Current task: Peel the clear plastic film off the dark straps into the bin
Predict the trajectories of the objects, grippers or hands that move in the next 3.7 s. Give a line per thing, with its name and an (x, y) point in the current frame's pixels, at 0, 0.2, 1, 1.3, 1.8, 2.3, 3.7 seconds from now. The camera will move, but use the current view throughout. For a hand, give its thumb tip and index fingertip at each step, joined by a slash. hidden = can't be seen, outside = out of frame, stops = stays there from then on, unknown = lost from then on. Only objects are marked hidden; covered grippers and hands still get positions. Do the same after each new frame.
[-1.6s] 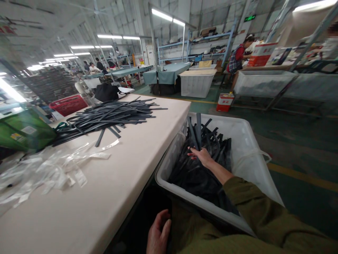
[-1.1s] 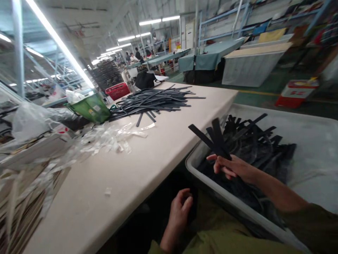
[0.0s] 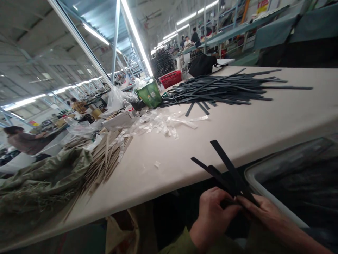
bunch of dark straps: (232, 180) (253, 181) (260, 172) (217, 157) (210, 154) (221, 158) (242, 214)
clear plastic sleeve: hidden hidden (189, 149) (203, 168) (216, 182) (214, 173) (207, 157)
left hand: (238, 205)/(235, 204) (223, 188)/(217, 188) (186, 151)/(188, 153) (201, 178)/(205, 177) (210, 184)/(209, 181) (224, 184)/(221, 185) (224, 171)/(222, 175)
right hand: (236, 196)/(241, 210) (243, 202)/(242, 205) (251, 183)/(244, 195) (221, 174)/(216, 178) (217, 172)/(218, 176) (227, 172)/(222, 177) (268, 226)/(262, 223)

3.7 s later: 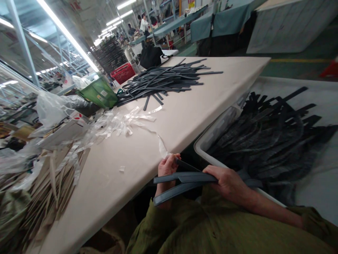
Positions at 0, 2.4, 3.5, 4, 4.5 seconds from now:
bunch of dark straps: (193, 180) hidden (213, 186) (207, 205) (286, 169)
clear plastic sleeve: (161, 145) (168, 151) (162, 147) (166, 148) (182, 180)
left hand: (174, 153)/(175, 156) (202, 167)/(206, 168) (202, 172)/(208, 174) (191, 163)/(199, 164) (154, 133)/(158, 130)

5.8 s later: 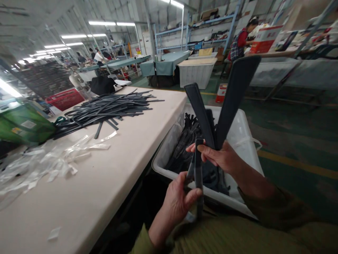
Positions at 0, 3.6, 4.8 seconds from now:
bunch of dark straps: (217, 123) (167, 162) (152, 164)
left hand: (201, 186)/(196, 181) (58, 215)/(58, 214) (106, 199)/(107, 202)
right hand: (197, 147)/(191, 152) (165, 168)/(160, 174) (151, 178)/(150, 183)

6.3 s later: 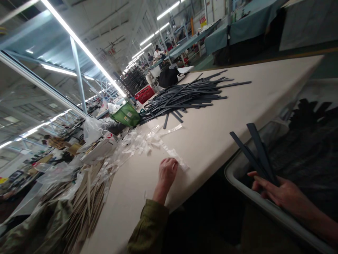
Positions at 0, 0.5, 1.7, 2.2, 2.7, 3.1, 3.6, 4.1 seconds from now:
bunch of dark straps: (259, 159) (262, 161) (170, 153) (176, 155) (231, 181) (242, 221) (234, 217) (230, 211)
clear plastic sleeve: (175, 157) (175, 152) (171, 170) (186, 181) (176, 175) (172, 171) (171, 173) (174, 174)
left hand: (174, 163)/(177, 164) (179, 164)/(181, 165) (168, 176)/(168, 177) (198, 193)/(199, 196) (187, 190)/(190, 193) (187, 185)/(190, 187) (184, 187)/(187, 188) (194, 193)/(195, 194)
right hand: (253, 178)/(250, 178) (256, 181)/(252, 180) (176, 173)/(181, 175) (181, 176)/(185, 178) (237, 200)/(233, 217) (259, 251)/outside (255, 248)/outside (246, 239)/outside

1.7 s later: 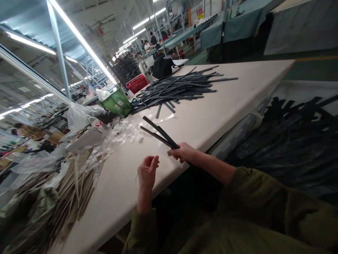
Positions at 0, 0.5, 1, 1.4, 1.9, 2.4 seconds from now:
bunch of dark straps: (163, 136) (168, 138) (213, 158) (219, 188) (213, 187) (211, 182)
clear plastic sleeve: (163, 152) (175, 161) (167, 156) (164, 152) (163, 154) (165, 155)
left hand: (159, 157)/(159, 159) (185, 170)/(186, 173) (176, 167)/(179, 171) (177, 163)/(179, 166) (174, 165)/(176, 167) (183, 169)/(183, 171)
right hand: (167, 154)/(172, 156) (172, 156)/(175, 158) (217, 171)/(213, 186) (229, 206)/(234, 223) (226, 205)/(230, 221) (221, 200)/(225, 216)

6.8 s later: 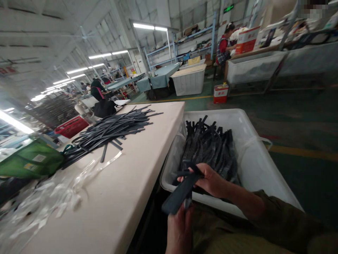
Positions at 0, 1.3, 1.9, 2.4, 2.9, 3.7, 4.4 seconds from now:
bunch of dark straps: (186, 183) (184, 169) (178, 189) (173, 176) (169, 164) (155, 178) (137, 196)
clear plastic sleeve: (112, 159) (112, 159) (112, 159) (105, 166) (99, 203) (111, 231) (118, 222)
left hand: (196, 209)/(197, 215) (179, 227)/(173, 215) (127, 165)/(127, 160) (124, 154)/(124, 156) (126, 200)/(130, 191) (153, 241)/(157, 234) (140, 225)/(145, 228)
right hand: (186, 178)/(185, 183) (187, 168)/(188, 169) (174, 193)/(178, 204) unknown

